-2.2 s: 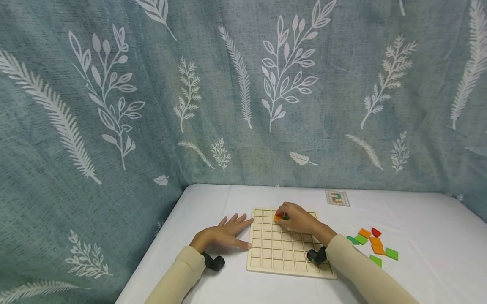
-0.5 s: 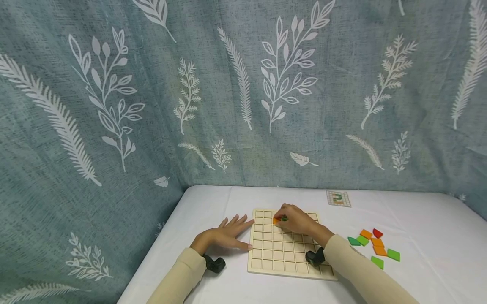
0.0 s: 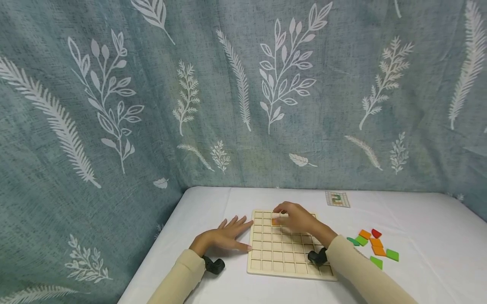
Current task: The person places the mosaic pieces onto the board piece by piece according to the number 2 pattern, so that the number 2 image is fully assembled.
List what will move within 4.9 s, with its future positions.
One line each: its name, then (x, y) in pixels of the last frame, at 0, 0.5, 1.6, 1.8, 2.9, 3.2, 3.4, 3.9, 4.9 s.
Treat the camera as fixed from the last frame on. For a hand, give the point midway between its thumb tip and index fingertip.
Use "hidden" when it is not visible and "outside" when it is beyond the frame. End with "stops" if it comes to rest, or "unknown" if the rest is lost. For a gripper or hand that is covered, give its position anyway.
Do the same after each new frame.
light green square tile: (377, 262) (377, 262) (377, 262) (377, 262) (378, 264) (378, 263) (378, 260) (375, 255) (343, 232)
right hand: (278, 214) (298, 220) (374, 250) (379, 258) (375, 263) (375, 260) (376, 259) (374, 252) (344, 230)

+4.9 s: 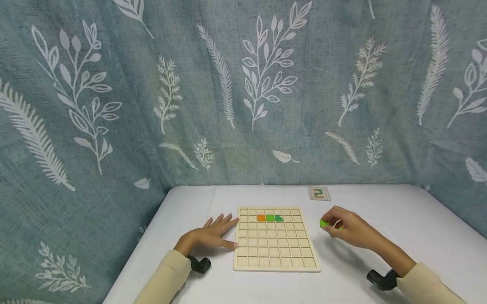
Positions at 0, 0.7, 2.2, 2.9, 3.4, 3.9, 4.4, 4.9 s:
light green square tile: (325, 224) (296, 216) (280, 218) (280, 224) stops
right hand: (325, 223) (298, 215) (281, 217) (282, 222) (281, 222) (282, 223) (282, 223) (283, 217)

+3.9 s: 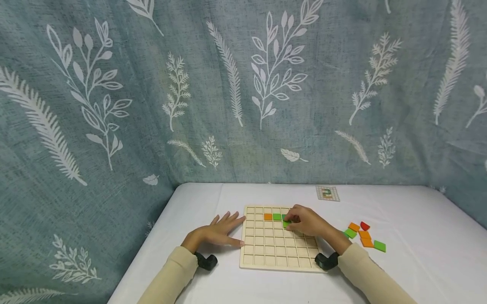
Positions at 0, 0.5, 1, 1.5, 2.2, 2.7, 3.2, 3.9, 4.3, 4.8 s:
right hand: (289, 223) (289, 222) (290, 217) (312, 222) (359, 231) (366, 234) (349, 234) (340, 232) stops

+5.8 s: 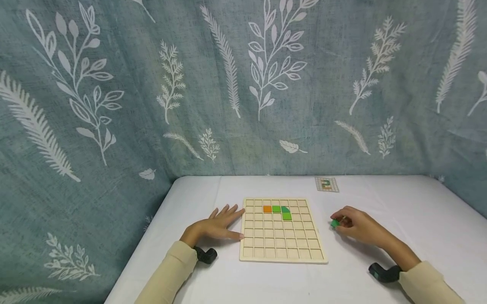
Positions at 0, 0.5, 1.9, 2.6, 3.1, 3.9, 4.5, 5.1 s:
dark green rounded corner tile: (335, 224) (324, 223) (291, 216) (289, 220) (287, 222) stops
right hand: (335, 222) (326, 220) (295, 213) (291, 218) (291, 223) (292, 222) (292, 222) (310, 215)

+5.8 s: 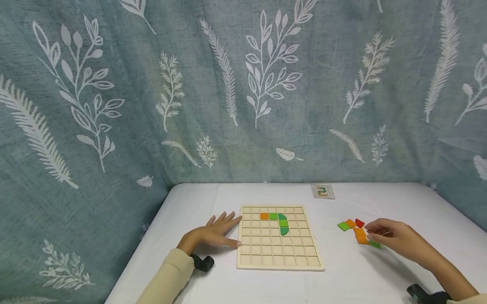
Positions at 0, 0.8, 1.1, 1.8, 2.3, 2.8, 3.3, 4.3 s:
right hand: (366, 231) (376, 237) (375, 238) (373, 239) (376, 240) (375, 240) (376, 237) (377, 232)

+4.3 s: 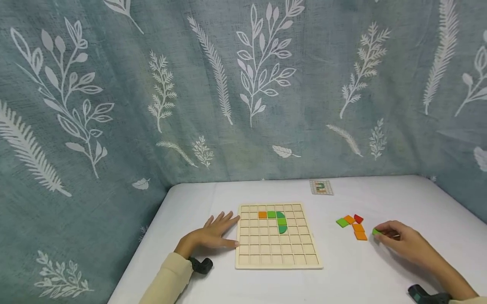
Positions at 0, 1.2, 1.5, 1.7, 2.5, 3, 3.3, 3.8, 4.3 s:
light green square tile: (377, 232) (285, 220) (278, 221) (275, 222) (274, 226) (273, 228) stops
right hand: (376, 228) (287, 217) (281, 219) (278, 220) (276, 224) (275, 227) stops

